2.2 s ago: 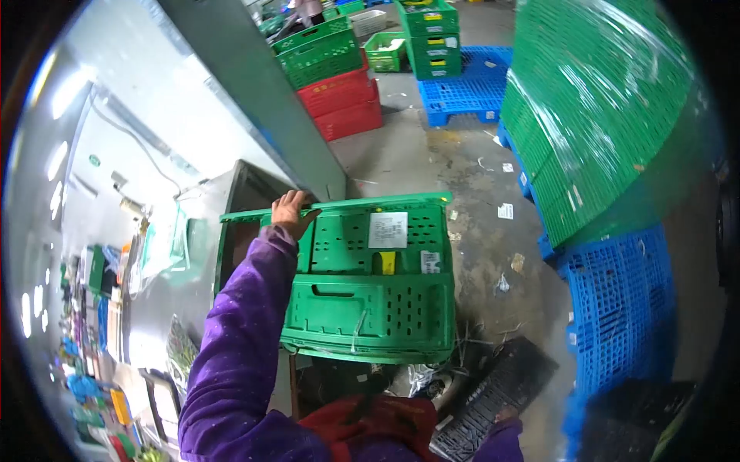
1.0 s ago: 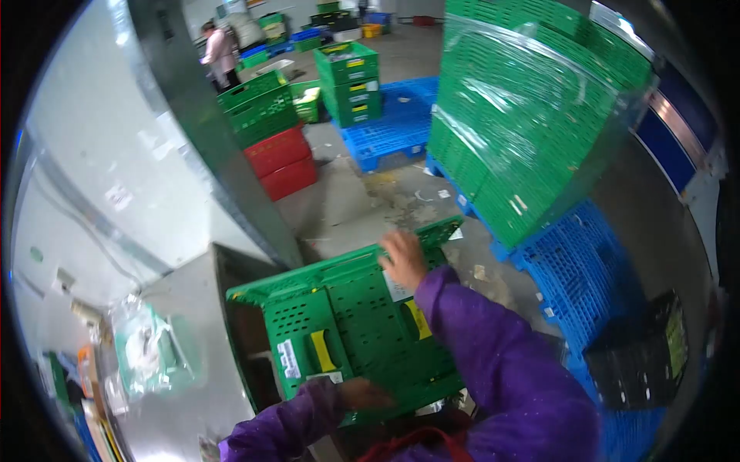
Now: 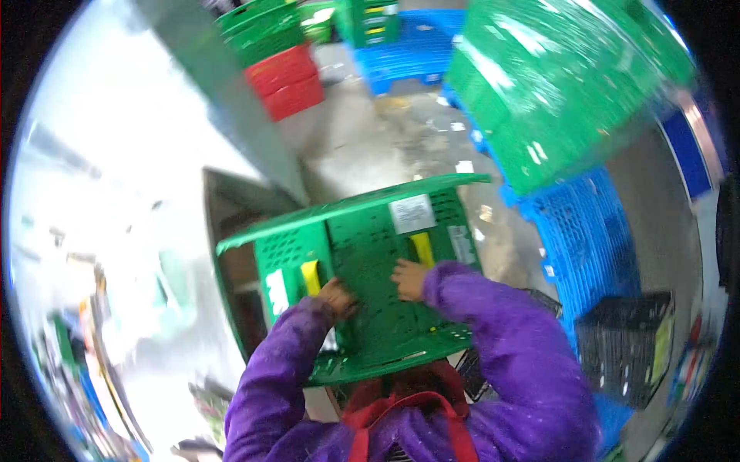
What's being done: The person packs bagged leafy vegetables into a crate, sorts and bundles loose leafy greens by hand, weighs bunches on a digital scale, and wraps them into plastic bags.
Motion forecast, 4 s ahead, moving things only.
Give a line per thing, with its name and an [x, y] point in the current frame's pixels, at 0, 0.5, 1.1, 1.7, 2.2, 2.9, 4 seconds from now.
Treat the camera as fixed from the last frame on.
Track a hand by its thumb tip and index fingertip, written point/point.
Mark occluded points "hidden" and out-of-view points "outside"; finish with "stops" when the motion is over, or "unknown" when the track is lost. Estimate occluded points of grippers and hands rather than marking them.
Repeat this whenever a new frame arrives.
green folding crate: [364, 283] [362, 270] [361, 258] [358, 256] [357, 249] [301, 348] [301, 348]
black plastic crate: [509, 335] [509, 335] [509, 335] [516, 342] [511, 339] [675, 263] [291, 154]
left hand: [354, 307]/[350, 301] [276, 317]/[264, 318] [229, 301]/[224, 292] [470, 346]/[465, 316] [476, 341]/[473, 320] [585, 422]/[594, 364] [247, 314]/[221, 303]
right hand: [400, 300]/[405, 293] [464, 269]/[470, 267] [527, 246]/[524, 238] [533, 361]/[536, 369] [527, 346]/[525, 346] unknown

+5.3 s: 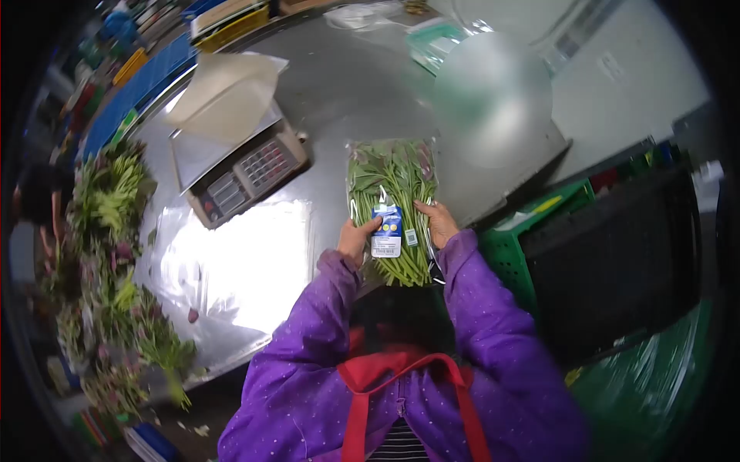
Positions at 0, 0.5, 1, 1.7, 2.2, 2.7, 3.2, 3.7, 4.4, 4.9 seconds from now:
labeled bag of leafy greens: [392, 210] [596, 248] [535, 291] hidden hidden hidden hidden hidden hidden hidden
bunch of amaranth greens: [165, 352] [165, 352] [165, 352] [165, 352] [158, 341] [109, 404] [143, 357] [140, 355] [127, 341] [134, 361]
bunch of amaranth greens: hidden hidden hidden [115, 311] [115, 311] [115, 311] [112, 316] [107, 319] [108, 341] hidden
left hand: [380, 221]/[375, 212] [535, 322]/[544, 274] [510, 336]/[511, 317] [339, 360]/[326, 347] [175, 381]/[174, 382] [119, 393]/[119, 390] [129, 315]/[129, 316] [126, 315]/[128, 311] [126, 334]/[127, 324] [137, 378]/[137, 357]
right hand: [418, 201]/[413, 199] [620, 300]/[622, 277] [555, 287]/[547, 289] [531, 251]/[526, 249] [212, 321]/[216, 317] [131, 300]/[136, 298] [123, 297]/[128, 287] [121, 313]/[126, 311] [117, 337]/[123, 336] [131, 377]/[139, 376]

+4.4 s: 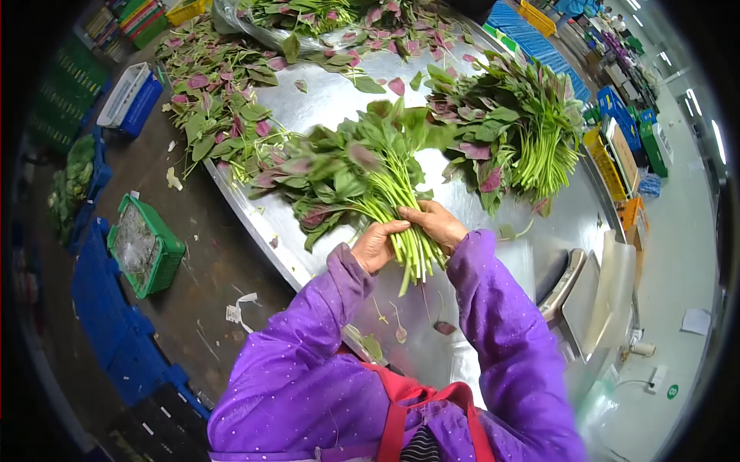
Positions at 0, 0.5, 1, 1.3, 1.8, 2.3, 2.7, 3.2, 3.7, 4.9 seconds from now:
bunch of amaranth greens: [358, 185] [364, 255] [385, 248] [379, 251] [373, 250] [372, 251] [372, 254] [369, 256] [373, 256] [411, 272]
left hand: [401, 220]/[413, 217] [395, 342]/[411, 309] [406, 349]/[426, 311] [398, 326]/[411, 305] [402, 331]/[405, 313] [401, 334]/[403, 316] [400, 334]/[404, 315] [401, 335]/[402, 317] [403, 336]/[404, 319] [404, 361]/[408, 346]
right hand: [401, 208]/[398, 215] [395, 334]/[378, 317] [415, 332]/[385, 331] [433, 308]/[431, 302] [392, 287]/[388, 277] [390, 289]/[389, 284] [395, 299]/[391, 280] [401, 310]/[403, 309] [393, 300]/[398, 294] [400, 347]/[397, 329]

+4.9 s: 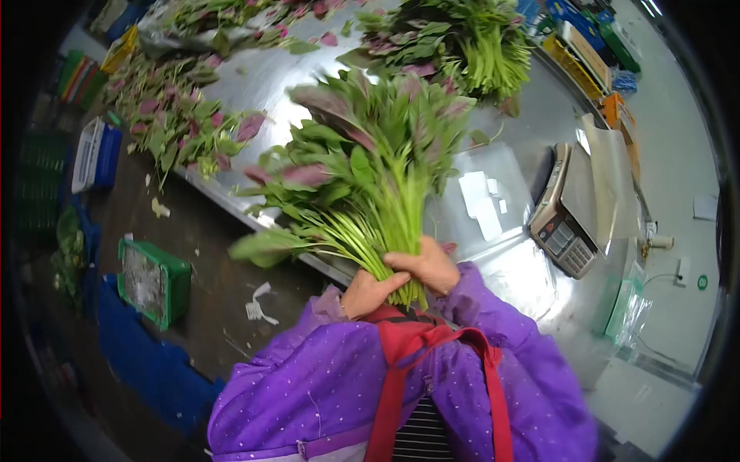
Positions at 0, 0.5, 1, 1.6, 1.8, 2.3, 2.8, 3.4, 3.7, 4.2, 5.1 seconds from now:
bunch of amaranth greens: [370, 179] [373, 236] [633, 239] [662, 318] [684, 257] [605, 174] [605, 181] stops
translucent plastic sheet: [610, 179] [610, 179] [604, 186] [599, 192] [593, 198] [580, 201] stops
left hand: [403, 282]/[403, 267] [418, 341]/[430, 315] [542, 252]/[532, 234] [597, 205]/[594, 179] [595, 210]/[593, 182] [618, 221]/[620, 212] [617, 394]/[620, 378] [578, 458]/[595, 445] [572, 460]/[594, 447] [471, 133]/[467, 104] [478, 49]/[472, 51]
right hand: [389, 264]/[382, 247] [403, 318]/[395, 285] [622, 322]/[618, 308] [655, 324]/[655, 321] [652, 257]/[656, 255] [595, 221]/[608, 208] [577, 322]/[581, 318] [549, 356]/[552, 351] [560, 318]/[561, 316] [517, 135]/[512, 134] [488, 40]/[487, 48]

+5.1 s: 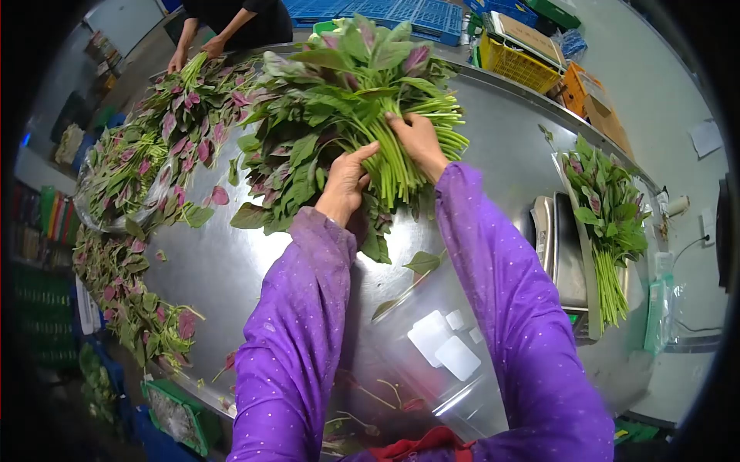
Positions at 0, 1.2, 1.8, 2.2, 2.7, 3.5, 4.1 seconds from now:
large pile of amaranth greens: [347, 121] [348, 142] [345, 138] [348, 131] stops
left hand: [374, 144]/[372, 146] [394, 225]/[389, 218] [377, 203]/[378, 196] [371, 206]/[364, 203] [369, 200]/[378, 195] [365, 168]/[376, 173] [351, 172]/[366, 179]
right hand: [388, 116]/[395, 125] [458, 106]/[437, 115] [460, 107]/[439, 117] [456, 110]/[435, 115] [452, 123]/[435, 124] [443, 129]/[429, 138] [436, 149]/[426, 151]

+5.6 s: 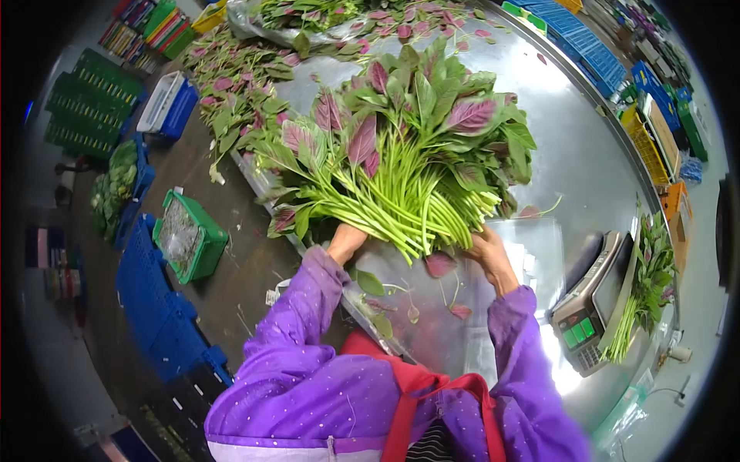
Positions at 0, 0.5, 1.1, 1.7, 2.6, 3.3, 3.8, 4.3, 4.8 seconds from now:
large pile of amaranth greens: [399, 156] [394, 148] [395, 147] [425, 142] stops
small bunch of amaranth greens: hidden [318, 197] [307, 203] [359, 274] [358, 283] [361, 283] [363, 282] [370, 281] [373, 282]
left hand: [375, 213]/[376, 208] [373, 221]/[369, 212] [347, 241]/[353, 222] [368, 334]/[376, 317] [385, 326]/[394, 312] [399, 330]/[397, 317] stops
right hand: [470, 233]/[467, 225] [369, 225]/[383, 207] [357, 228]/[368, 213] [374, 337]/[372, 322] [408, 314]/[407, 308] [404, 309]/[407, 310] [406, 312]/[408, 313] [405, 316]/[406, 317] [407, 343]/[407, 334]

